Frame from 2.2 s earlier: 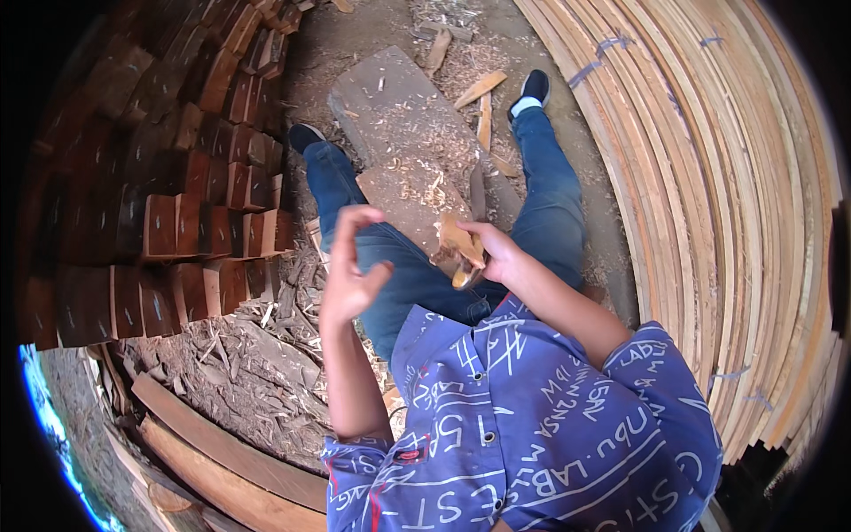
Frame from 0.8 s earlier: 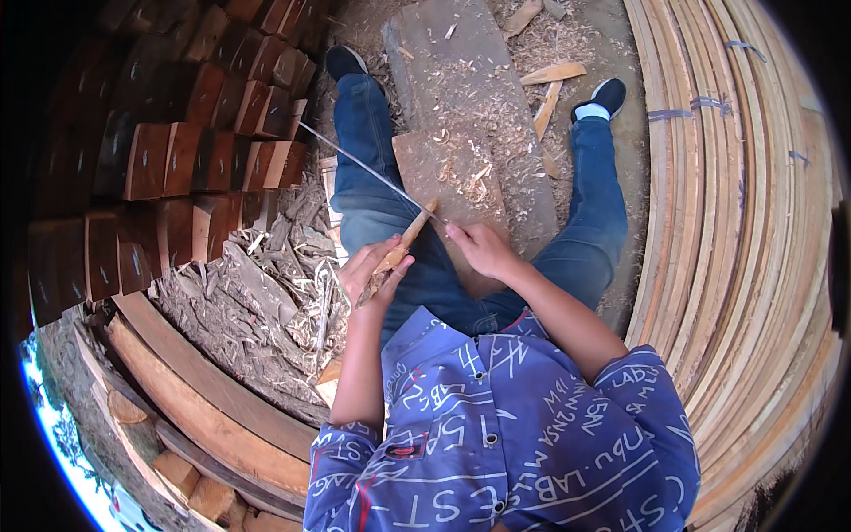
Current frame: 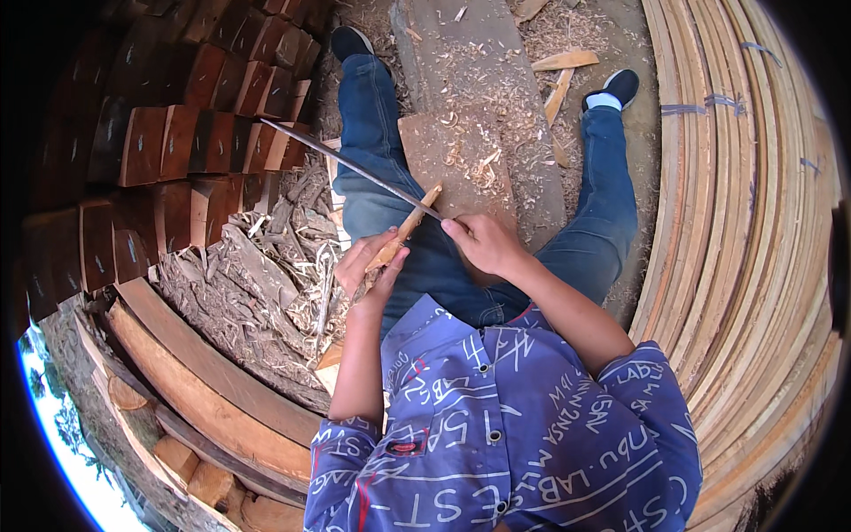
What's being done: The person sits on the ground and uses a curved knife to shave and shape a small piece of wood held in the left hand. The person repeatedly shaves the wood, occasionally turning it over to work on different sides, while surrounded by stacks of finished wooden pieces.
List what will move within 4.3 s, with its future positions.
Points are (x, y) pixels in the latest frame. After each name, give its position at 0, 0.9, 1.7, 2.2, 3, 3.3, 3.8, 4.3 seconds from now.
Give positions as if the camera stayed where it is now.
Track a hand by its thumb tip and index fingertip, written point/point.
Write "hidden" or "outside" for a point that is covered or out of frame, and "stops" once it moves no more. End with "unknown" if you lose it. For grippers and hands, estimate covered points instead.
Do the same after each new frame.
small light-brown wood piece: (403, 234) (397, 231) (399, 227) (400, 226) (401, 226) (403, 227) (408, 229) (418, 226)
long knife with wooden handle: (366, 176) (376, 163) (389, 164) (400, 160) (401, 162) (402, 159) (398, 164) (422, 155)
left hand: (408, 248)/(393, 230) (398, 243)/(383, 228) (396, 237)/(384, 226) (398, 234)/(387, 224) (394, 236)/(384, 226) (398, 240)/(388, 227) (408, 241)/(399, 227) (418, 247)/(410, 231)
right hand: (447, 220)/(457, 228) (451, 213)/(460, 223) (458, 211)/(469, 223) (462, 209)/(469, 220) (462, 209)/(472, 219) (462, 205)/(474, 215) (466, 207)/(480, 216) (478, 202)/(489, 215)

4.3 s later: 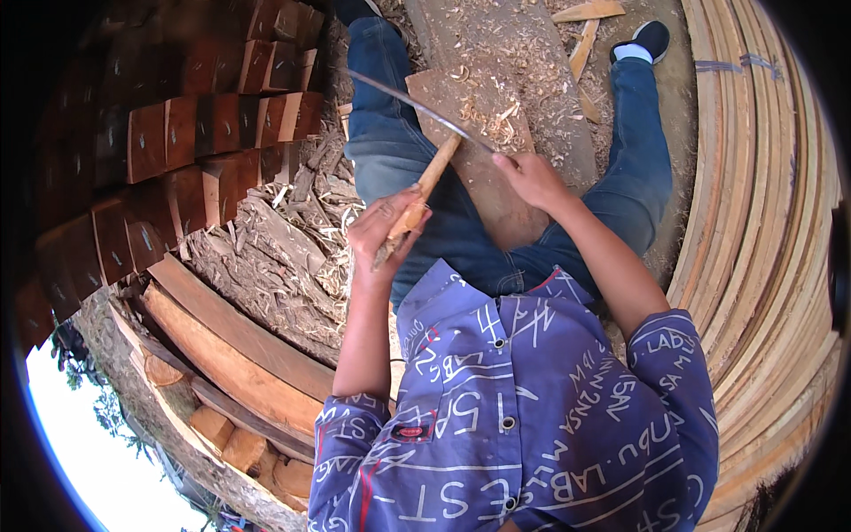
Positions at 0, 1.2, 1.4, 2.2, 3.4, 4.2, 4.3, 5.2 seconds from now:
small light-brown wood piece: (423, 190) (393, 179) (390, 184) (395, 184) (401, 196) (292, 308) (283, 317) (401, 181)
long knife with wooden handle: (431, 114) (422, 105) (387, 107) (414, 114) (479, 133) (603, 168) (592, 163) (600, 167)
left hand: (425, 212)/(414, 196) (372, 196)/(369, 187) (369, 199)/(367, 190) (379, 200)/(374, 191) (365, 195)/(364, 187) (240, 295)/(237, 252) (231, 305)/(234, 259) (398, 130)/(369, 132)
right hand: (494, 160)/(508, 173) (477, 151)/(491, 172) (465, 158)/(482, 179) (478, 162)/(498, 177) (527, 220)/(555, 223) (604, 228)/(613, 237) (603, 224)/(614, 232) (604, 216)/(611, 223)

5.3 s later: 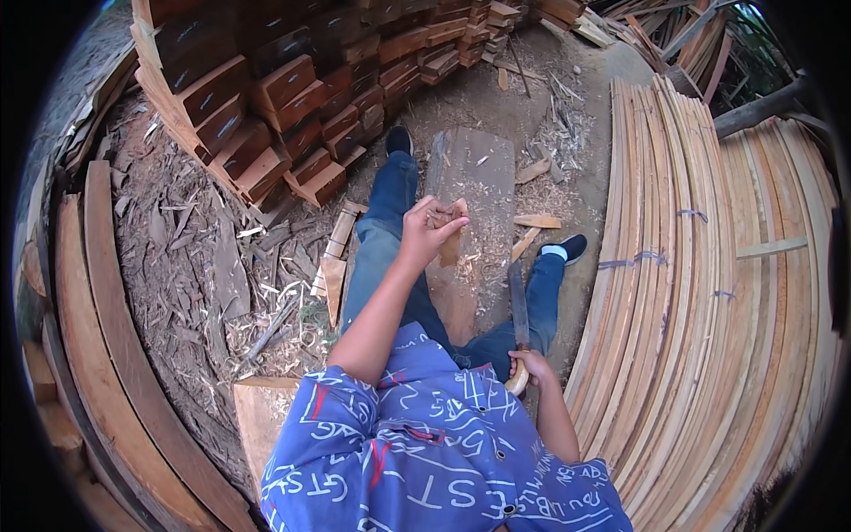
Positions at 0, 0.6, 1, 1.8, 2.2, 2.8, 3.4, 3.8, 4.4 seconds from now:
small light-brown wood piece: (451, 238) (435, 263) (435, 268) (434, 258) (431, 256) (429, 256) (419, 251) (419, 253) (429, 253)
long knife with wooden handle: (520, 318) (453, 230) (465, 256) (415, 219) (401, 212) (410, 223) (404, 221) (434, 233) (417, 224)
left hand: (466, 223)/(446, 217) (433, 275)/(427, 261) (435, 284)/(427, 271) (430, 266)/(422, 265) (427, 266)/(418, 266) (422, 266)/(415, 266) (410, 255)/(405, 254) stops
right hand: (509, 352)/(513, 358) (466, 298)/(476, 309) (471, 305)/(478, 314) (446, 289)/(451, 295) (444, 285)/(449, 287) (442, 287)/(447, 292) (439, 286)/(445, 292) (455, 291)/(459, 292) (443, 289)/(447, 289)

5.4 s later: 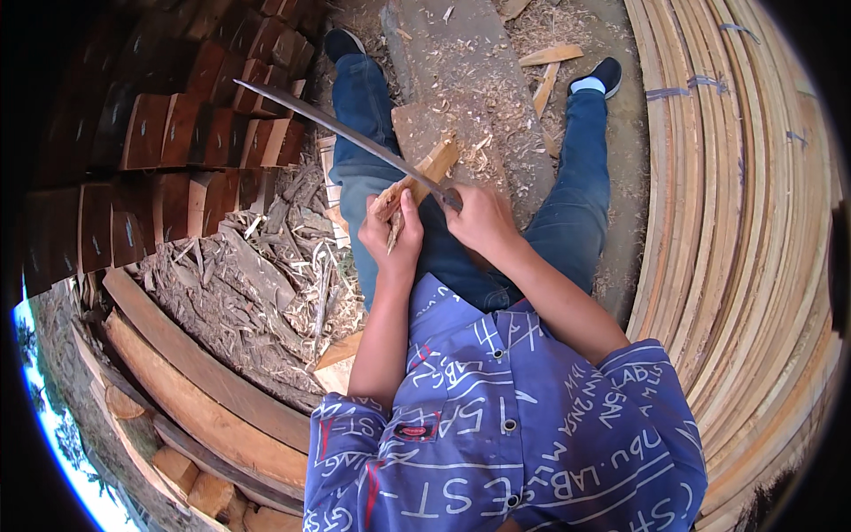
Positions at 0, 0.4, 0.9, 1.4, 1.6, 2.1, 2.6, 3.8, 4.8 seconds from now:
small light-brown wood piece: (422, 176) (421, 178) (421, 180) (430, 180) (439, 166) (515, 208) (531, 133) (428, 147) (435, 126)
long knife with wooden handle: (364, 144) (371, 141) (412, 137) (412, 137) (496, 141) (599, 195) (628, 204) (454, 107) (385, 110)
left hand: (403, 190)/(395, 187) (404, 188)/(396, 185) (404, 188)/(394, 186) (416, 186)/(407, 183) (426, 163)/(417, 154) (512, 182)/(501, 167) (481, 48)/(475, 41) (458, 157)/(435, 133) (449, 163)/(432, 124)
right hand: (452, 202)/(457, 197) (463, 198)/(467, 197) (476, 194)/(482, 191) (484, 219)/(493, 220) (526, 233)/(532, 231) (580, 263)/(585, 264) (591, 276)/(593, 287) (492, 186)/(504, 198) (456, 185)/(461, 193)

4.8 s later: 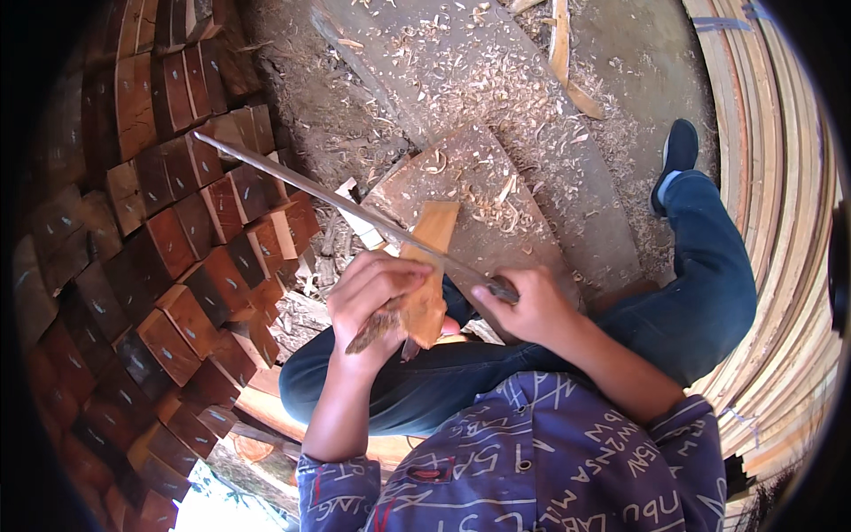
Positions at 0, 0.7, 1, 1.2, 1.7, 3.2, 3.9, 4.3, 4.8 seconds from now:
small light-brown wood piece: (424, 277) (442, 293) (444, 292) (445, 292) (445, 296) (443, 327) (431, 330) (427, 326) (415, 321)
long knife with wooden handle: (364, 217) (391, 243) (422, 219) (361, 258) (409, 216) (391, 257) (407, 207) (410, 197) (435, 167)
left hand: (456, 324)/(418, 285) (427, 340)/(426, 316) (426, 340)/(429, 319) (429, 333)/(433, 315) (437, 332)/(430, 308) (448, 364)/(442, 341) (438, 354)/(427, 333) (433, 345)/(416, 329) (425, 335)/(409, 325)
right hand: (479, 291)/(489, 284) (489, 303)/(492, 297) (495, 285)/(499, 283) (481, 295)/(487, 293) (485, 278)/(494, 279) (511, 294)/(516, 288) (503, 258)/(513, 257) (500, 252)/(512, 249) (517, 233)/(529, 233)

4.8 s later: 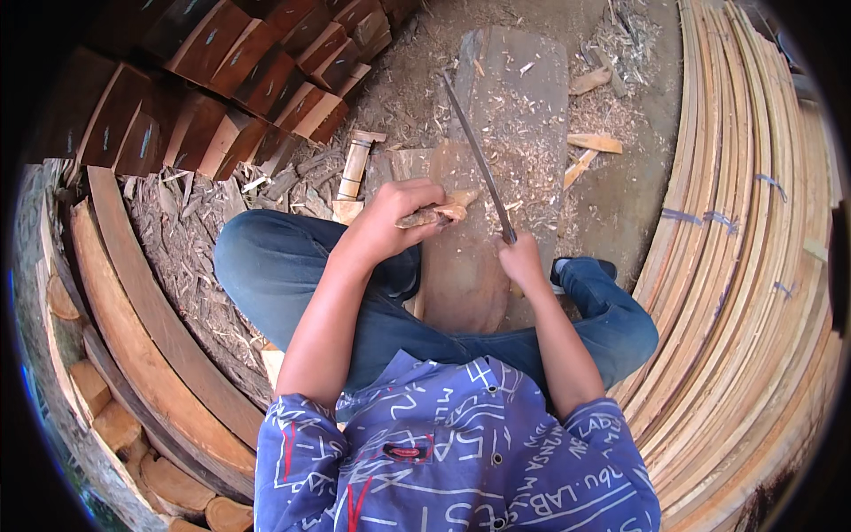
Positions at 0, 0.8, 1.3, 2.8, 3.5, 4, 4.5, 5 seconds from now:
small light-brown wood piece: (451, 209) (436, 186) (428, 186) (465, 200) (453, 209) (449, 200) (437, 212) (425, 261)
long knife with wooden handle: (481, 162) (455, 148) (443, 140) (574, 214) (553, 295) (545, 225) (456, 197) (423, 191)
left hand: (444, 227)/(444, 208) (442, 194)/(439, 181) (440, 188)/(434, 176) (467, 198)/(462, 181) (467, 207)/(464, 189) (465, 200)/(460, 183) (442, 221)/(442, 205) (425, 278)/(427, 253)
right hand: (496, 240)/(501, 247) (470, 235)/(479, 249) (465, 229)/(470, 238) (543, 271)/(547, 274) (564, 332)/(535, 328) (517, 290)/(506, 251) (462, 267)/(467, 283) (465, 265)/(465, 299)

